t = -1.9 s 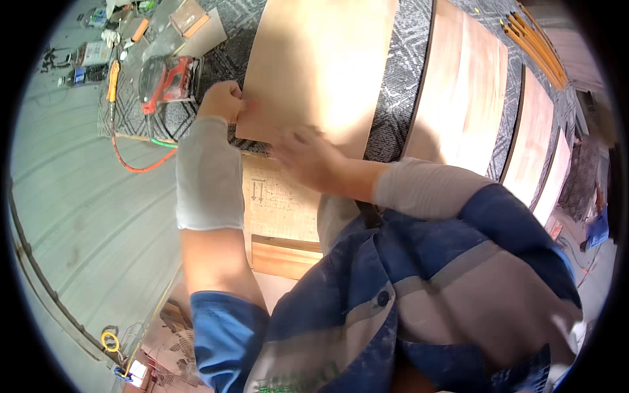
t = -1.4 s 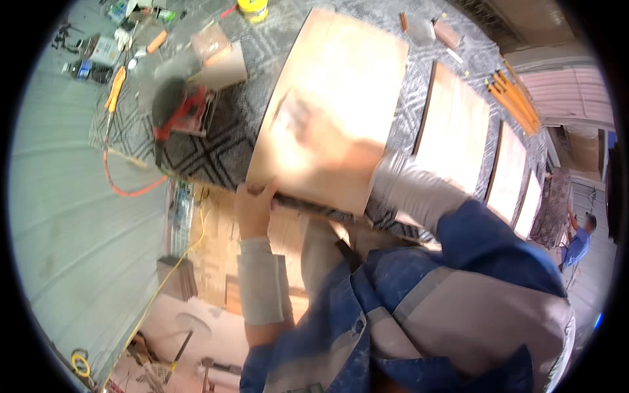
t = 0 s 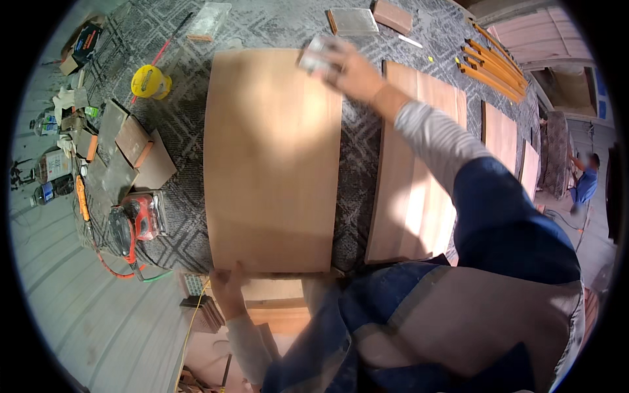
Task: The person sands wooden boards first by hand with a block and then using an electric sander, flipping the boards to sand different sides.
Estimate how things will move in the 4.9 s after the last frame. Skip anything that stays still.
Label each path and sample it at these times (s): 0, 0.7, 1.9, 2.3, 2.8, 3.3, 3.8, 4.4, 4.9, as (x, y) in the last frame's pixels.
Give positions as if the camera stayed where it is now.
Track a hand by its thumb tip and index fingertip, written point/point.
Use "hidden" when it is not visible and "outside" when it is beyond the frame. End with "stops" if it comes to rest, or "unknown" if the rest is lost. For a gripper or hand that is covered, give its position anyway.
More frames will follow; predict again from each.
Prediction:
grey hand sanding block: (316, 56) (256, 97) (301, 197) (371, 138) (376, 156) (398, 62) (440, 103) (452, 164) (446, 102)
left hand: (234, 261)/(230, 265) (238, 261)/(232, 266) (232, 217)/(213, 211) (381, 229)/(367, 212) (373, 243)/(364, 227) (408, 189)/(396, 163) (404, 189)/(393, 164) stops
right hand: (307, 115)/(292, 96) (269, 105)/(248, 91) (313, 212)/(298, 191) (371, 155)/(364, 130) (382, 164)/(370, 139) (390, 91)/(383, 79) (436, 113)/(435, 95) (450, 175)/(449, 156) (439, 118)/(444, 97)

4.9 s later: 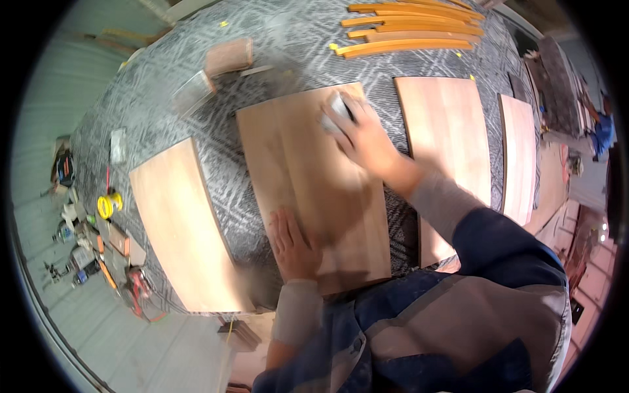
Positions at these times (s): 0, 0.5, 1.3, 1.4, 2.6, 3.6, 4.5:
grey hand sanding block: (337, 111) (285, 266) (372, 275) (369, 273) (354, 143) (430, 71) (407, 116)
left hand: (311, 227)/(288, 208) (379, 268)/(377, 240) (286, 237)/(275, 232) (288, 237)/(276, 233) (277, 252)/(263, 247) (464, 243)/(464, 213) (468, 249)/(465, 216)
right hand: (336, 133)/(328, 108) (289, 265)/(280, 254) (379, 287)/(364, 288) (377, 282)/(361, 281) (356, 163)/(343, 147) (426, 82)/(421, 68) (412, 134)/(401, 119)

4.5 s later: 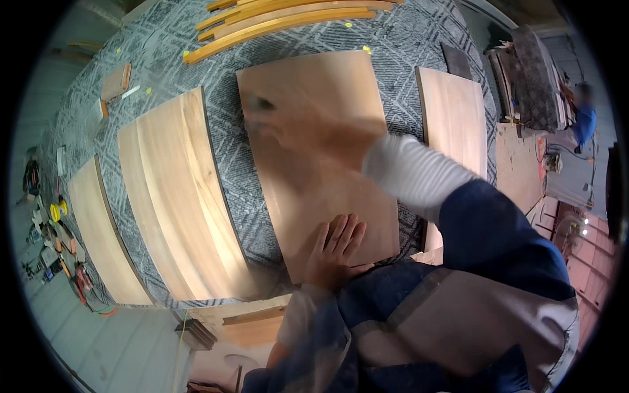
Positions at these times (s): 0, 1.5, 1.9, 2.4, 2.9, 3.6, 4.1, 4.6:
grey hand sanding block: (258, 110) (296, 262) (321, 226) (349, 195) (361, 85) (364, 53) (355, 195) (295, 153)
left hand: (371, 263)/(361, 223) (282, 200)/(266, 198) (284, 200)/(265, 184) (276, 195)/(251, 179) (288, 200)/(260, 186) (280, 207)/(257, 190) (279, 208)/(254, 193) (289, 206)/(263, 189)
right hand: (268, 130)/(251, 114) (308, 269)/(289, 264) (324, 244)/(312, 232) (339, 208)/(337, 189) (355, 104)/(350, 85) (354, 72)/(353, 46) (364, 217)/(353, 195) (298, 166)/(281, 144)

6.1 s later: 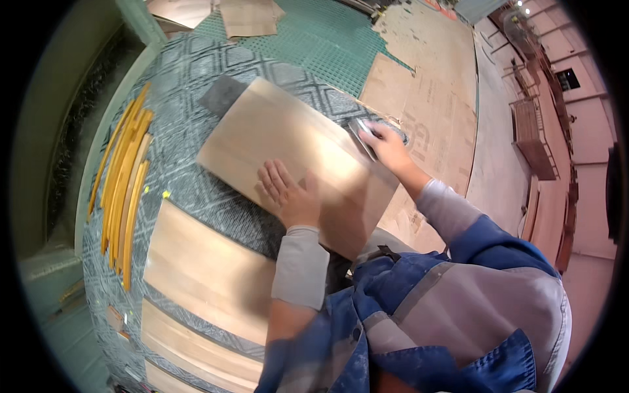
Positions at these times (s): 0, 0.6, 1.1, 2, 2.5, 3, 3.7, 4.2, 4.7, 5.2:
grey hand sanding block: (364, 136) (280, 131) (263, 151) (220, 104) (192, 102) (230, 107) (215, 159) (234, 173) (285, 207) (351, 252)
dark square sandpaper sheet: (222, 95) (222, 95) (222, 95) (222, 95) (185, 112) (161, 122) stops
left hand: (313, 178)/(284, 163) (309, 189)/(278, 170) (312, 186)/(284, 172) (319, 175)/(292, 161) (318, 176)/(291, 162) (318, 176)/(291, 161) (372, 203)/(347, 186) (384, 217)/(373, 201) (384, 233)/(380, 220) (310, 221)/(296, 233)
right hand: (357, 136)/(360, 124) (282, 134)/(268, 117) (269, 159)/(249, 145) (224, 112)/(219, 101) (192, 118)/(188, 94) (235, 114)/(233, 109) (236, 168)/(223, 176) (269, 193)/(254, 200) (318, 227)/(301, 234) (364, 251)/(348, 258)

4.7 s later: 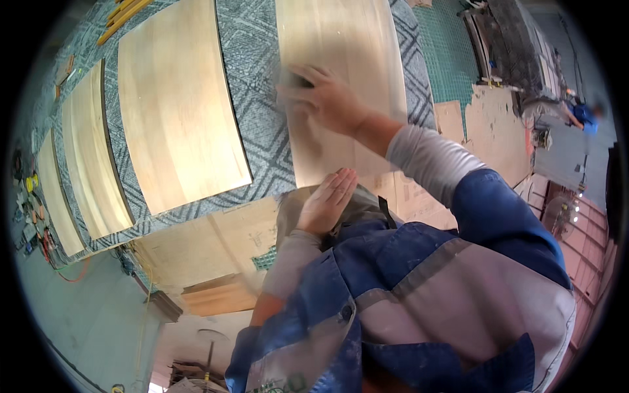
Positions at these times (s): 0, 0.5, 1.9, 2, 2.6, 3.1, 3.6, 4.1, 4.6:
grey hand sanding block: (293, 84) (303, 180) (285, 131) (288, 51) (349, 49) (302, 24) (272, 3) outside (333, 2)
left hand: (342, 198)/(352, 184) (297, 119)/(273, 119) (303, 187)/(284, 177) (304, 187)/(285, 178) (295, 166)/(279, 162) (300, 124)/(278, 113) (305, 124)/(277, 109) (306, 121)/(279, 106) (302, 124)/(278, 109)
right hand: (299, 130)/(279, 119) (313, 194)/(295, 182) (296, 121)/(278, 109) (295, 68)/(280, 57) (351, 68)/(340, 54) (305, 43)/(293, 22) (275, 22)/(263, 7) (333, 17)/(322, 4) (329, 25)/(321, 7)

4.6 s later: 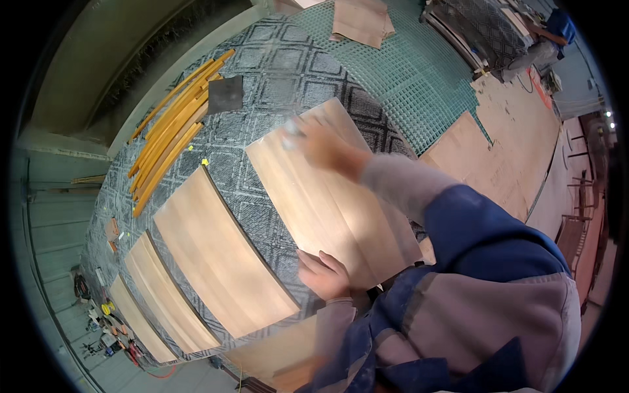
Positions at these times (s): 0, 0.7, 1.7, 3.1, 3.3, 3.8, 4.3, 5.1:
grey hand sanding block: (292, 135) (372, 238) (380, 175) (261, 263) (283, 313) (279, 300) (242, 280) (247, 264)
wooden board: (329, 195) (329, 195) (324, 156) (315, 194) stops
left hand: (320, 256)/(297, 253) (316, 261)/(295, 258) (366, 250)/(346, 247) (250, 314)/(233, 313) (241, 309)/(219, 314) (241, 310)/(220, 314) (243, 311)/(221, 314) (223, 308)/(227, 314)
right hand: (301, 158)/(285, 145) (381, 239)/(360, 233) (388, 174)/(376, 165) (273, 264)/(255, 265) (292, 311)/(272, 314) (283, 307)/(268, 308) (260, 300)/(245, 300) (260, 285)/(242, 278)

